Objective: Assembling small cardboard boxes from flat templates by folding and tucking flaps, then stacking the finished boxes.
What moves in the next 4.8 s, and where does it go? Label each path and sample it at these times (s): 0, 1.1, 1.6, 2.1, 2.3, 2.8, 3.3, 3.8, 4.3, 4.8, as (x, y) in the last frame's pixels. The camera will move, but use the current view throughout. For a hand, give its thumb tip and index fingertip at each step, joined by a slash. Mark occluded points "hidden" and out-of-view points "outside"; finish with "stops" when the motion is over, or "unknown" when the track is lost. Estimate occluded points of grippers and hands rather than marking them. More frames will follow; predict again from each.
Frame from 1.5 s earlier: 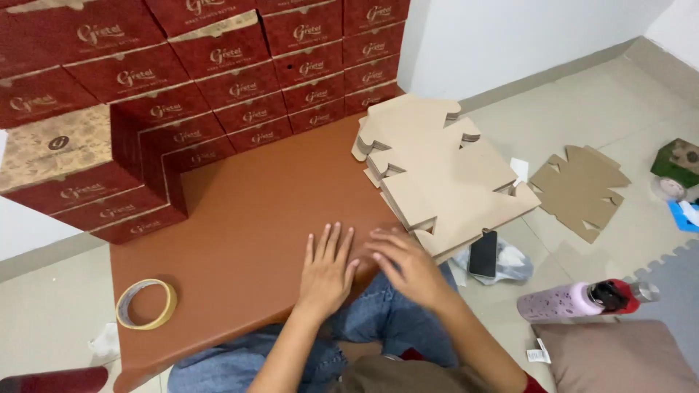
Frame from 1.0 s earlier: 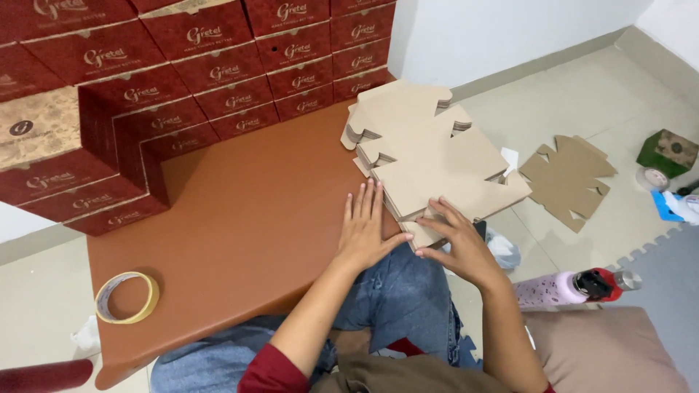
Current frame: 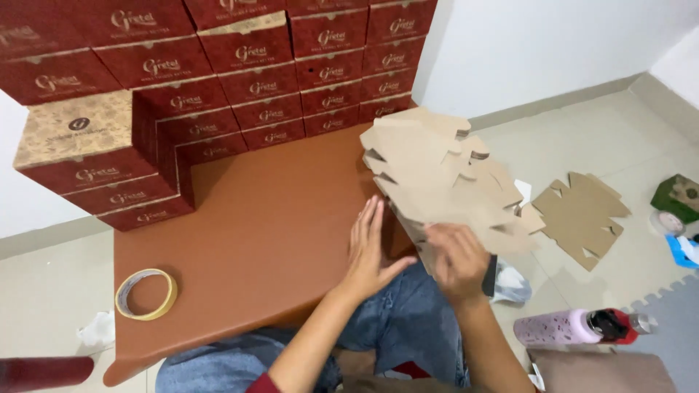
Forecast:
red and tan cardboard box template: (450, 188) (299, 222) (297, 222) (292, 250) (290, 237) (299, 233) (318, 233) (314, 226) stops
left hand: (418, 263)/(381, 201) (252, 279)/(238, 255) (246, 280)/(239, 257) (229, 303)/(246, 296) (199, 311)/(183, 276) (313, 293)/(282, 260) (301, 246)/(275, 217) (340, 248)/(319, 219) (339, 249)/(346, 228) (329, 243)/(314, 226)
right hand: (439, 239)/(421, 233) (335, 262)/(332, 235) (256, 302)/(256, 258) (366, 297)/(341, 279) (350, 285)/(349, 272) (334, 265)/(340, 239) (348, 244)/(374, 205) (342, 234)/(348, 208) (351, 211)/(336, 195) (369, 217)/(362, 204)

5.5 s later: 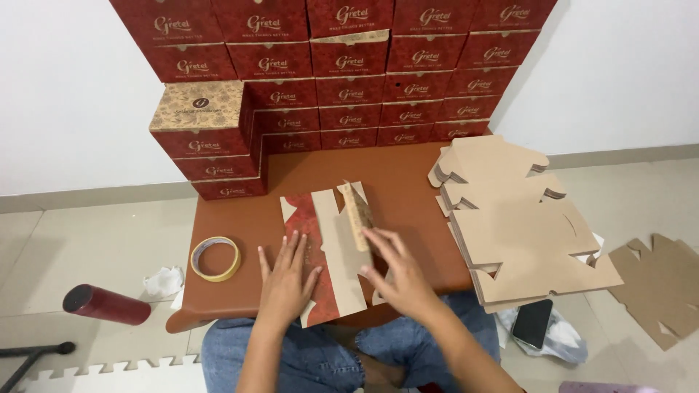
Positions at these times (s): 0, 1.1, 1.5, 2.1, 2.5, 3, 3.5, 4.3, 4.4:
red and tan cardboard box template: (333, 251) (336, 250) (353, 209) (345, 198) (347, 219) (346, 218) (347, 218) (338, 219) (338, 219)
left hand: (319, 269)/(303, 236) (310, 268)/(307, 241) (352, 286)/(354, 258) (315, 245)/(321, 228) (323, 294)/(326, 285) (365, 285)/(354, 261) (378, 271)/(363, 231) (379, 273)/(368, 237) (379, 272)/(367, 242)
right hand: (364, 267)/(363, 230) (374, 291)/(374, 251) (403, 173)/(405, 171) (398, 239)/(392, 224) (408, 287)/(397, 282) (391, 285)/(376, 272) (387, 275)/(405, 251) (393, 264)/(375, 246) (389, 250)/(374, 237)

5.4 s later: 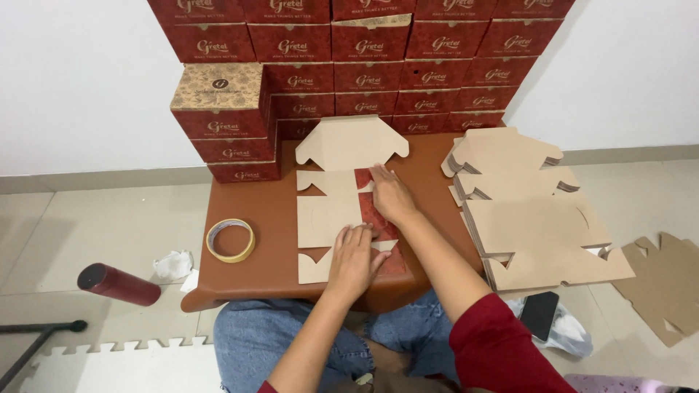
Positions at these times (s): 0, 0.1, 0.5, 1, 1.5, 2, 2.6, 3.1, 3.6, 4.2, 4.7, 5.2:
red and tan cardboard box template: (347, 201) (347, 200) (345, 200) (343, 201) (351, 201) (353, 203) (359, 197) (358, 197) (356, 195) (358, 223) (361, 229) (363, 228)
left hand: (389, 255)/(376, 236) (389, 255)/(375, 238) (384, 256)/(374, 239) (293, 281)/(292, 282) (339, 267)/(335, 265) (342, 262)/(326, 243) (340, 230)/(348, 215) (336, 205)/(319, 189) (335, 192)/(331, 176) (340, 200)/(342, 181) (344, 200)/(310, 186) (343, 199)/(336, 180)
right hand: (378, 185)/(371, 169) (376, 186)/(371, 169) (395, 244)/(386, 221) (394, 246)/(387, 223) (393, 247)/(388, 223) (389, 251)/(388, 226) (393, 253)/(361, 238) (391, 252)/(362, 240) (390, 252)/(362, 240) (371, 299)/(359, 270) (394, 195)/(406, 182) (380, 200)/(381, 179)

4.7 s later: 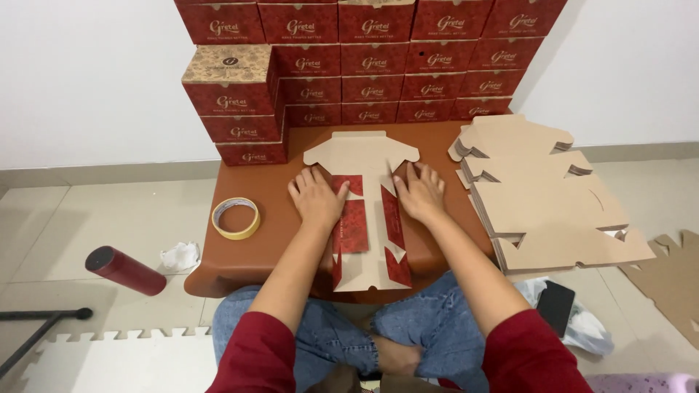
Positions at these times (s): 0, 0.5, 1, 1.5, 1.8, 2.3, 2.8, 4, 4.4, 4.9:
red and tan cardboard box template: (364, 212) (365, 211) (366, 210) (383, 209) (381, 211) (385, 208) (383, 209) (383, 206) (374, 219) (374, 212)
left hand: (347, 183)/(314, 169) (346, 182)/(340, 165) (346, 153)/(349, 139) (335, 167)/(325, 157) (310, 215)/(293, 216) (412, 231)/(418, 206) (411, 229)/(413, 234) (397, 276)/(400, 246) (358, 293)/(354, 288) (345, 264)/(346, 258)
right hand: (395, 178)/(408, 167) (382, 182)/(383, 163) (379, 147)/(380, 137) (441, 173)/(434, 161) (472, 265)/(480, 227) (470, 244)/(466, 244) (444, 237)/(444, 238) (425, 283)/(423, 270) (399, 274)/(394, 269) (377, 252)/(380, 251)

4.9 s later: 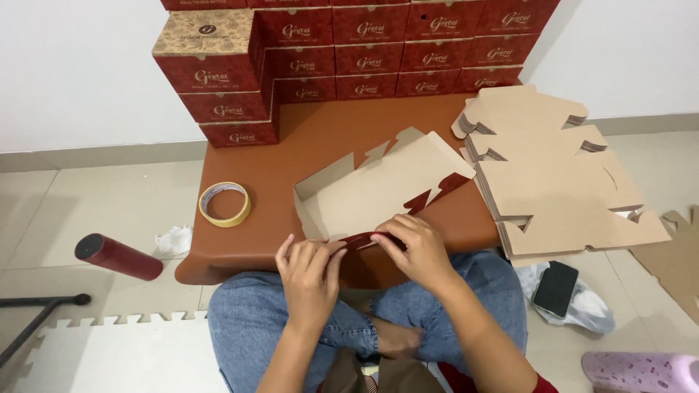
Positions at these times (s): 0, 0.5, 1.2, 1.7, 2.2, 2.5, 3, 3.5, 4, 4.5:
red and tan cardboard box template: (371, 194) (376, 193) (373, 190) (361, 184) (383, 185) (383, 185) (382, 190) (381, 182) (373, 185) (371, 184)
left hand: (341, 250)/(342, 244) (351, 241)/(354, 227) (351, 238)/(355, 228) (357, 245)/(358, 235) (365, 241)/(376, 222) (354, 207)/(357, 208) (334, 197)/(342, 197) (360, 214)/(365, 215) (362, 250)/(365, 242) (333, 152)/(315, 135)
right hand: (375, 237)/(378, 236) (421, 208)/(414, 197) (393, 218)/(386, 212) (399, 216)/(385, 220) (370, 257)/(376, 240) (388, 235)/(389, 238) (391, 231)/(392, 235) (376, 230)/(377, 232) (436, 221)/(430, 215) (410, 119)/(430, 108)

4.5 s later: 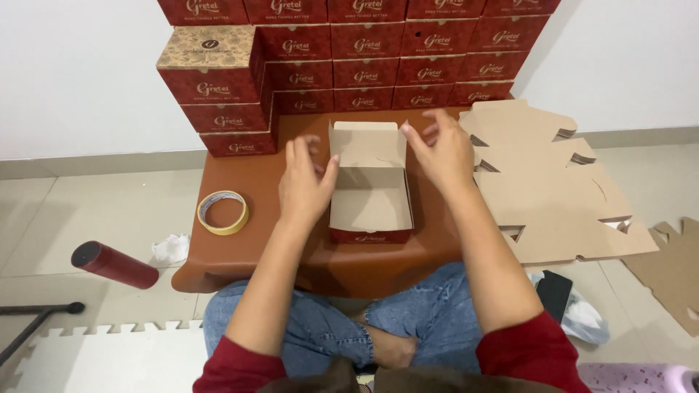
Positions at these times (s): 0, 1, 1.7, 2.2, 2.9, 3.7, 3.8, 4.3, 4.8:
red and tan cardboard box template: (369, 191) (370, 203) (371, 202) (373, 200) (371, 200) (370, 199) (370, 201) (359, 190) (213, 31)
left hand: (333, 160)/(315, 143) (315, 206)/(318, 180) (324, 214)/(324, 174) (324, 219)/(338, 192) (338, 225)/(342, 218) (336, 233)/(338, 230) (335, 233)/(338, 231) (326, 227)/(328, 218) (164, 56)/(154, 40)
right hand: (407, 129)/(426, 119) (422, 198)/(423, 172) (411, 202)/(409, 167) (423, 210)/(410, 183) (419, 218)/(412, 214) (421, 224)/(414, 223) (422, 224)/(413, 224) (402, 219)/(398, 212) (275, 60)/(262, 38)

